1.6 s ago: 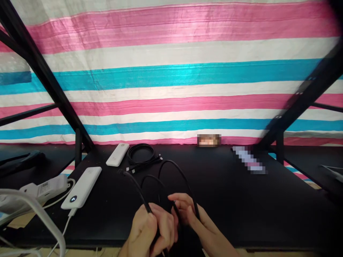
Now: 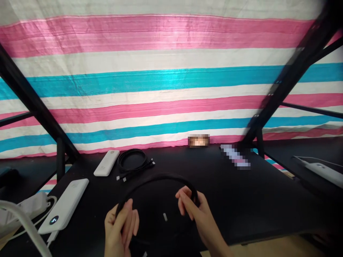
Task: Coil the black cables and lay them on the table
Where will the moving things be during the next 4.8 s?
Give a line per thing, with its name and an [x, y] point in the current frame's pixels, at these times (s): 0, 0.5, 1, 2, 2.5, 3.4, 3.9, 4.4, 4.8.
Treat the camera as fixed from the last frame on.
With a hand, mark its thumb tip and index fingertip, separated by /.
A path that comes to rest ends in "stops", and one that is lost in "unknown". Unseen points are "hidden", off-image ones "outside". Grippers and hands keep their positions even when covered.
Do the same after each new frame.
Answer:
black cable with silver plugs: [158, 207] [165, 190] [165, 192] [156, 206] [162, 228] [164, 205] [160, 203] [152, 211] [153, 219]
left hand: [130, 199]/[128, 215] [145, 194]/[143, 213] [156, 203]/[165, 211] [140, 212]/[131, 195] [153, 220]/[160, 220] [144, 189]/[154, 200] [145, 193]/[141, 209] [140, 200]/[134, 214] [150, 212]/[138, 217]
right hand: [179, 189]/[178, 202] [196, 193]/[205, 214] [185, 215]/[192, 229] [179, 199]/[178, 180] [166, 213]/[187, 236] [175, 203]/[189, 226] [168, 193]/[177, 171] [161, 190]/[157, 182] [153, 205]/[151, 195]

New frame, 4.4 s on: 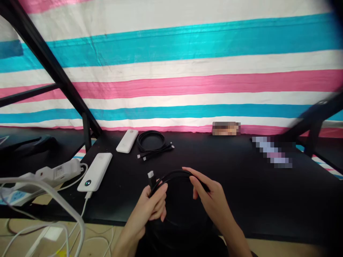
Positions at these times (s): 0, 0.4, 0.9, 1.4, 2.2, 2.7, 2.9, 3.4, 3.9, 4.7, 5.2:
black cable with silver plugs: [180, 196] [181, 204] [203, 202] [192, 186] [181, 186] [188, 211] [189, 214] [187, 207] [193, 198] [192, 183] [190, 181]
left hand: [168, 184]/[160, 195] [178, 197]/[163, 197] [194, 197]/[179, 203] [174, 177]/[160, 198] [162, 180]/[155, 205] [180, 198]/[176, 206] [185, 205]/[178, 195] [173, 190]/[160, 203] [174, 187]/[164, 210] [185, 191]/[188, 210] [181, 208]/[190, 197]
right hand: [190, 177]/[183, 167] [181, 190]/[179, 180] [214, 185]/[215, 190] [206, 179]/[211, 198] [196, 184]/[199, 201] [197, 195]/[189, 186] [194, 196]/[188, 190] [197, 194]/[209, 211] [208, 182]/[215, 201] [203, 180]/[199, 175] [212, 177]/[210, 171]

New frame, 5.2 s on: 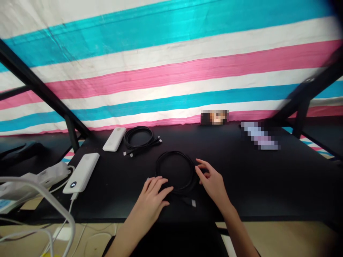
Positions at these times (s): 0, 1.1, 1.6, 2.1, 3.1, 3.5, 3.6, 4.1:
black cable with silver plugs: [175, 173] [180, 151] [179, 136] [176, 136] stops
black cable with silver plugs: [139, 139] [139, 139] [139, 139] [139, 139] [138, 137] [135, 135] [130, 131] [135, 154]
left hand: [166, 199]/[174, 189] [180, 164]/[182, 165] [180, 145]/[181, 145] [178, 146]/[179, 146] [149, 143]/[148, 141] [137, 136]/[141, 134] [128, 131]/[132, 130] [138, 153]/[139, 153]
right hand: [197, 167]/[197, 160] [212, 168]/[209, 166] stops

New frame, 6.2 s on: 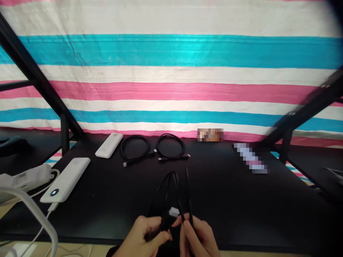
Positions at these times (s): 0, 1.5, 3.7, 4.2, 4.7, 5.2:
black cable with silver plugs: [174, 202] [220, 202] [176, 199] [170, 197] [176, 192] [189, 196]
left hand: [169, 227]/[165, 243] [150, 207]/[155, 209] [170, 179]/[172, 165] [138, 175]/[139, 162] [112, 168]/[112, 170] [108, 172]/[112, 177]

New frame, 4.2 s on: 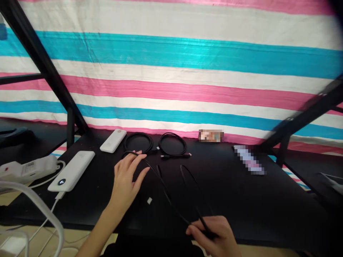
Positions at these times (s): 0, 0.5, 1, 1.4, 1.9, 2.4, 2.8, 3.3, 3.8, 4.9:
black cable with silver plugs: [174, 189] [180, 185] [194, 187] [184, 180] [194, 177] [224, 188] [197, 190] [196, 201] [188, 183] [190, 214]
left hand: [144, 168]/[145, 156] [120, 160]/[119, 162] [119, 162]/[122, 167] [135, 163]/[143, 173] [89, 159]/[86, 165] [167, 175]/[167, 194] [185, 186]/[182, 196] [193, 206]/[181, 192] [169, 173]/[163, 184] [192, 220]/[174, 236]
right hand: [188, 226]/[187, 235] [236, 210]/[230, 219] [280, 203]/[270, 220] [230, 197]/[219, 195] [295, 206]/[291, 220] unknown

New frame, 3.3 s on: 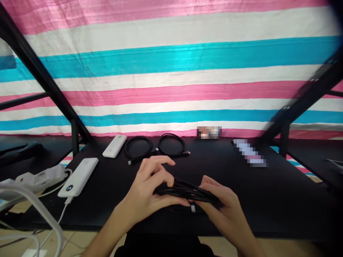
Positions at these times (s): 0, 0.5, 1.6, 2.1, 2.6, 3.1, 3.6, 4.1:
black cable with silver plugs: [186, 193] [180, 178] [180, 204] [223, 183] [198, 183] [188, 204] [184, 208] [184, 213]
left hand: [183, 197]/[171, 185] [160, 169]/[157, 181] [180, 208]/[165, 223] [175, 205]/[160, 177] [169, 180]/[172, 175] [173, 191]/[172, 203] [172, 210]/[177, 212] [143, 186]/[168, 207]
right hand: [190, 193]/[189, 200] [198, 178]/[198, 168] [187, 198]/[183, 181] [250, 198]/[243, 207] [225, 192]/[219, 207] [199, 191]/[196, 179] [192, 195]/[189, 187] [204, 190]/[201, 190]

